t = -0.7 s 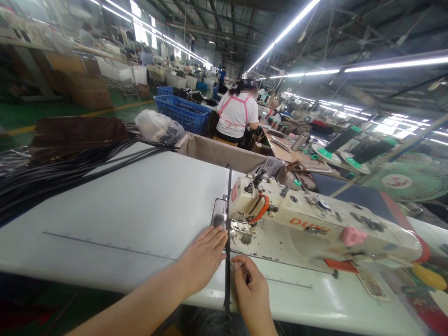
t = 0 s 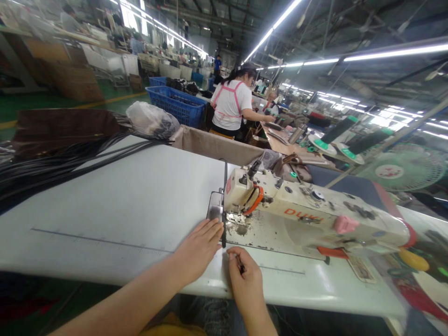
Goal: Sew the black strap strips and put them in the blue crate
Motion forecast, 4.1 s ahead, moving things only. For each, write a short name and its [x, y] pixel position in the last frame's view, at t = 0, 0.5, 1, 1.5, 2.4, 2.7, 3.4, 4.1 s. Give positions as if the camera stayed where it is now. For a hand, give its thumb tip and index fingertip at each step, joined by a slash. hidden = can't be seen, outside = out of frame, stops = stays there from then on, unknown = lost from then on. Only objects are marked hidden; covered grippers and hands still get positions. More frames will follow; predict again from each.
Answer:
black strap strip: [225, 201] [226, 175] [227, 172] [228, 170] [213, 175] [208, 174] [203, 182] [212, 190]
left hand: [220, 243]/[225, 229] [221, 240]/[225, 225] [219, 232]/[224, 221] [218, 232]/[224, 220] [225, 207]/[230, 202] [219, 209]/[223, 208] [215, 215]/[217, 217] [220, 236]/[222, 225]

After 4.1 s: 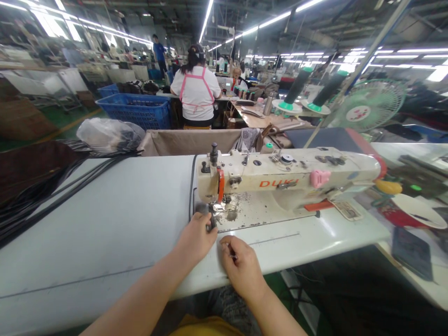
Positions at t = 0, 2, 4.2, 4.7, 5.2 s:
black strap strip: [192, 187] [161, 227] [213, 254] stops
black strap strip: hidden hidden hidden [380, 309] [364, 305]
small dark thread snips: [232, 253] hidden [388, 313] [349, 309] [329, 300]
left hand: [213, 228]/[212, 217] [226, 238]/[224, 229] [211, 238]/[214, 232] [214, 238]/[220, 226] unknown

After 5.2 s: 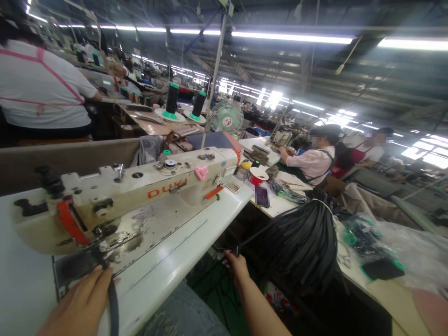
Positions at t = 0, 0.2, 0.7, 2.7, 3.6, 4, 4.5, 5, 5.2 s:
black strap strip: [115, 299] [116, 299] [128, 297] [55, 194] hidden hidden hidden hidden [54, 194]
black strap strip: [251, 239] [262, 229] [253, 231] [165, 266] [133, 280] [113, 279] [111, 277] [112, 275] [107, 275]
small dark thread snips: [237, 251] [254, 239] [243, 240] hidden hidden [137, 289] [133, 285] stops
right hand: [230, 243]/[228, 249] [244, 233]/[240, 239] [234, 233]/[231, 239] [164, 290]/[162, 284] [142, 296]/[137, 270] [122, 294]/[115, 276] [120, 288]/[115, 272] [123, 286]/[115, 270] [125, 284]/[113, 270]

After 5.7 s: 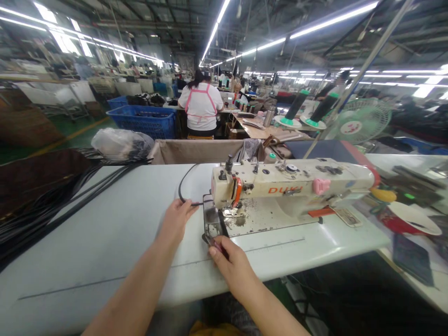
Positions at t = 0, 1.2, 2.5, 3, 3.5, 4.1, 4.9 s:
black strap strip: [182, 182] [158, 205] hidden hidden hidden hidden hidden
black strap strip: [223, 228] [220, 217] hidden hidden [220, 213] [223, 224] [221, 222]
small dark thread snips: [211, 242] [210, 239] hidden hidden hidden hidden [245, 249]
left hand: [193, 198]/[189, 203] [156, 234]/[162, 240] unknown
right hand: [212, 244]/[211, 251] [221, 239]/[217, 226] unknown

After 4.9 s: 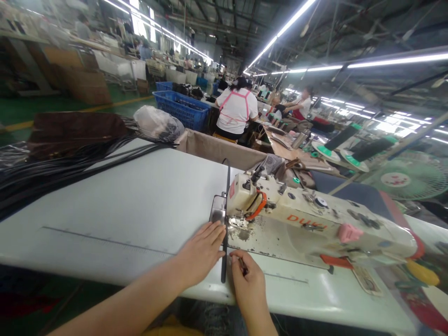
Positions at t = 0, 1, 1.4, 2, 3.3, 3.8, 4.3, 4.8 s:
black strap strip: [225, 229] [230, 179] [231, 176] [231, 174] [204, 180] [201, 189] [205, 197] [199, 211]
small dark thread snips: [243, 267] [242, 268] [241, 268] [239, 270] [240, 270] [240, 272] [240, 275] [258, 293]
left hand: [224, 250]/[228, 232] [222, 243]/[227, 229] [220, 237]/[226, 225] [217, 222]/[225, 215] [218, 216]/[219, 217] [217, 229]/[219, 226] [221, 240]/[224, 229] [215, 263]/[223, 241]
right hand: [234, 254]/[229, 257] [234, 257]/[228, 258] [235, 259]/[228, 259] [236, 261]/[229, 261] [236, 263]/[229, 261] [236, 263]/[229, 261] [237, 266]/[230, 264] [248, 278]/[240, 278]

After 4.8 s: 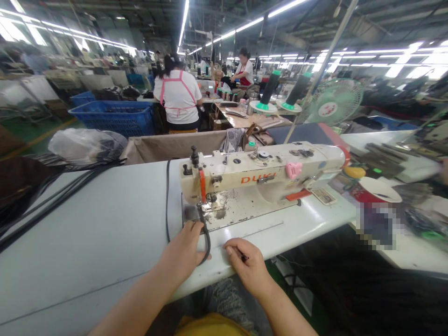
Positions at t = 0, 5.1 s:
black strap strip: [167, 215] [198, 206]
left hand: [202, 251]/[203, 228] [206, 235]/[211, 226]

